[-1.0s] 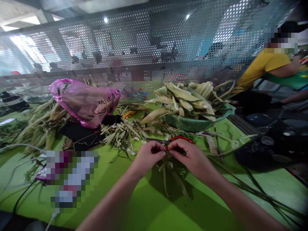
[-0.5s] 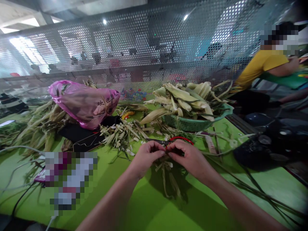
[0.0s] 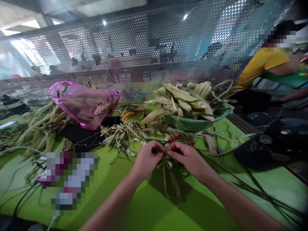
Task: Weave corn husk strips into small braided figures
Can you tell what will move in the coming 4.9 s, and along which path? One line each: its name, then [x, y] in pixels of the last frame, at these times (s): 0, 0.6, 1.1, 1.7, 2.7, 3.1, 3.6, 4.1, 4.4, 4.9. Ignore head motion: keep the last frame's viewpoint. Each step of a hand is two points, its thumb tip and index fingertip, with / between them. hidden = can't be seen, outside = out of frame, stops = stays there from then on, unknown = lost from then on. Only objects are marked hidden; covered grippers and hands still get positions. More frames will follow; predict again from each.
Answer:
braided corn husk figure: [165, 160] [166, 161] [167, 156] [166, 158] [167, 159] [166, 159] [166, 158] [167, 159] [167, 159] [161, 150]
left hand: [161, 154]/[163, 151] [164, 154]/[165, 154] [165, 150]/[163, 150] [163, 150]/[165, 151] [162, 152]/[167, 151] [161, 152]/[166, 151] [164, 151]/[165, 152] [166, 153]/[166, 150] [165, 150]/[166, 150] [157, 140]/[156, 143]

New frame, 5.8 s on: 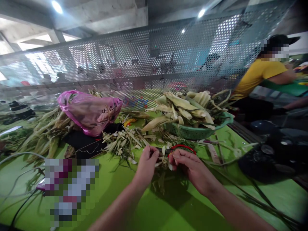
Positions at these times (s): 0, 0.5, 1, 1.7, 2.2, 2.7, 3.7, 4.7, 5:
braided corn husk figure: [164, 159] [165, 157] [163, 159] [155, 153] [149, 149] [146, 147] [147, 148] [150, 149] [151, 150]
red and yellow handled scissors: [173, 148] [173, 148] [173, 148] [173, 148] [169, 152] [181, 151] [182, 159] [178, 161] [176, 160]
left hand: [160, 151]/[159, 154] [166, 158]/[164, 152] [162, 164]/[167, 155] [155, 150]/[154, 152] [147, 145]/[147, 146] [147, 142]/[146, 146] [147, 143]/[145, 145] [151, 145]/[149, 147] [153, 149]/[151, 149]
right hand: [175, 156]/[181, 165] [178, 151]/[178, 158] [169, 161]/[166, 159] [173, 156]/[172, 157] [187, 159]/[177, 151] [190, 156]/[183, 147] [182, 168]/[183, 153] [180, 166]/[179, 153] [178, 166]/[178, 154]

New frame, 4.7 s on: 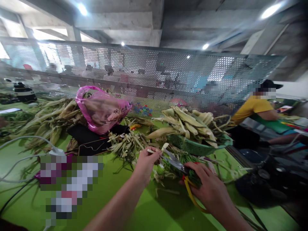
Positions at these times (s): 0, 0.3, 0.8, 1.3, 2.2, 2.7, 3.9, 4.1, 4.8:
braided corn husk figure: [160, 156] [162, 157] [163, 157] [162, 155] [174, 162] [175, 162] [173, 162] [175, 161] [173, 157]
red and yellow handled scissors: [184, 172] [184, 171] [185, 172] [183, 168] [212, 174] stops
left hand: [162, 152]/[159, 154] [164, 157]/[161, 156] [167, 156]/[162, 158] [164, 152]/[163, 152] [174, 157]/[173, 161] [177, 162]/[174, 161] [175, 161]/[173, 167] [170, 161]/[168, 162] [174, 159]/[169, 157]
right hand: [185, 178]/[185, 166] [183, 178]/[183, 166] [183, 179]/[183, 170] [191, 171]/[187, 164] [182, 156]/[183, 156] [181, 158]/[183, 160] [176, 161]/[178, 162] [179, 157]/[178, 161] [181, 157]/[179, 155]

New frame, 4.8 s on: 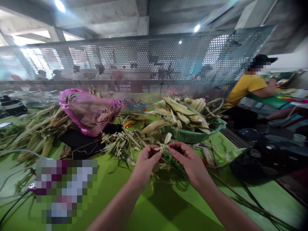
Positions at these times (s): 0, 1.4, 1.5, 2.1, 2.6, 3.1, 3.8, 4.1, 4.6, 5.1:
braided corn husk figure: [163, 150] [165, 155] [162, 153] [154, 153] [150, 151] [152, 154] [152, 154] [152, 153] [153, 154] [151, 157]
red and yellow handled scissors: [203, 162] [203, 162] [203, 162] [184, 150] [172, 162] [173, 163] [175, 162] [174, 163] [175, 164] [179, 156]
left hand: [163, 151]/[160, 150] [166, 154]/[163, 157] [162, 152]/[160, 156] [156, 148]/[155, 151] [152, 145]/[151, 149] [157, 148]/[155, 152] [156, 148]/[154, 150] [156, 148]/[154, 151] [157, 149]/[155, 151] [155, 148]/[154, 147]
right hand: [170, 148]/[169, 147] [170, 151]/[169, 155] [175, 150]/[172, 152] [188, 156]/[182, 145] [174, 177]/[167, 157] [171, 174]/[167, 164] [171, 173]/[169, 159] [171, 175]/[168, 159] [171, 172]/[169, 163] [174, 164]/[174, 155]

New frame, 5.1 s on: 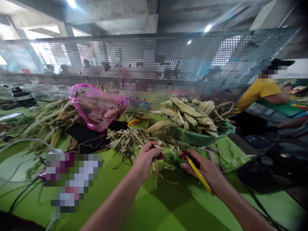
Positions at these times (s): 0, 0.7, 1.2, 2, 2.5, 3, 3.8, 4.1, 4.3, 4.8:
braided corn husk figure: [157, 156] [174, 163] [163, 154] [164, 152] [161, 146] [171, 153] [162, 152] [154, 145] stops
red and yellow handled scissors: [186, 158] [191, 156] [186, 159] [175, 165] [180, 160] [187, 152] [186, 155] [184, 158] [182, 164] [182, 165]
left hand: [162, 148]/[160, 147] [176, 167]/[174, 162] [161, 147]/[159, 150] [163, 147]/[160, 151] [159, 144]/[157, 145] [170, 152]/[167, 153] [168, 154]/[165, 154] [159, 146]/[157, 145] stops
right hand: [180, 165]/[180, 157] [180, 159]/[180, 151] [178, 166]/[174, 154] [169, 169]/[166, 170] [173, 164]/[173, 163] [178, 159]/[179, 149] [176, 163]/[179, 152] [180, 169]/[177, 157] [180, 173]/[174, 162] [181, 172]/[174, 167]

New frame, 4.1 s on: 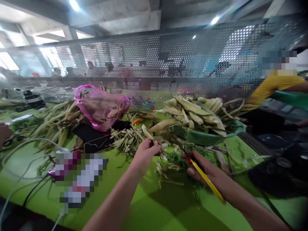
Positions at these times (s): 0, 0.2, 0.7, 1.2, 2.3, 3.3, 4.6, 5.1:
braided corn husk figure: [158, 145] [158, 144] [158, 145] [158, 144] [178, 157] [181, 160] [175, 162] [179, 164]
red and yellow handled scissors: [189, 158] [186, 164] [186, 165] [187, 167] [201, 166] stops
left hand: [163, 146]/[161, 145] [162, 145]/[160, 145] [162, 146]/[161, 145] [162, 146]/[161, 146] [174, 153]/[173, 154] [175, 155]/[176, 153] [178, 155]/[173, 158] [180, 159]/[178, 163]
right hand: [185, 169]/[182, 158] [185, 174]/[178, 163] [186, 173]/[179, 168] [186, 175]/[182, 172] [184, 157]/[183, 159] [190, 159]/[189, 159] [181, 166]/[180, 171] [183, 165]/[184, 170]

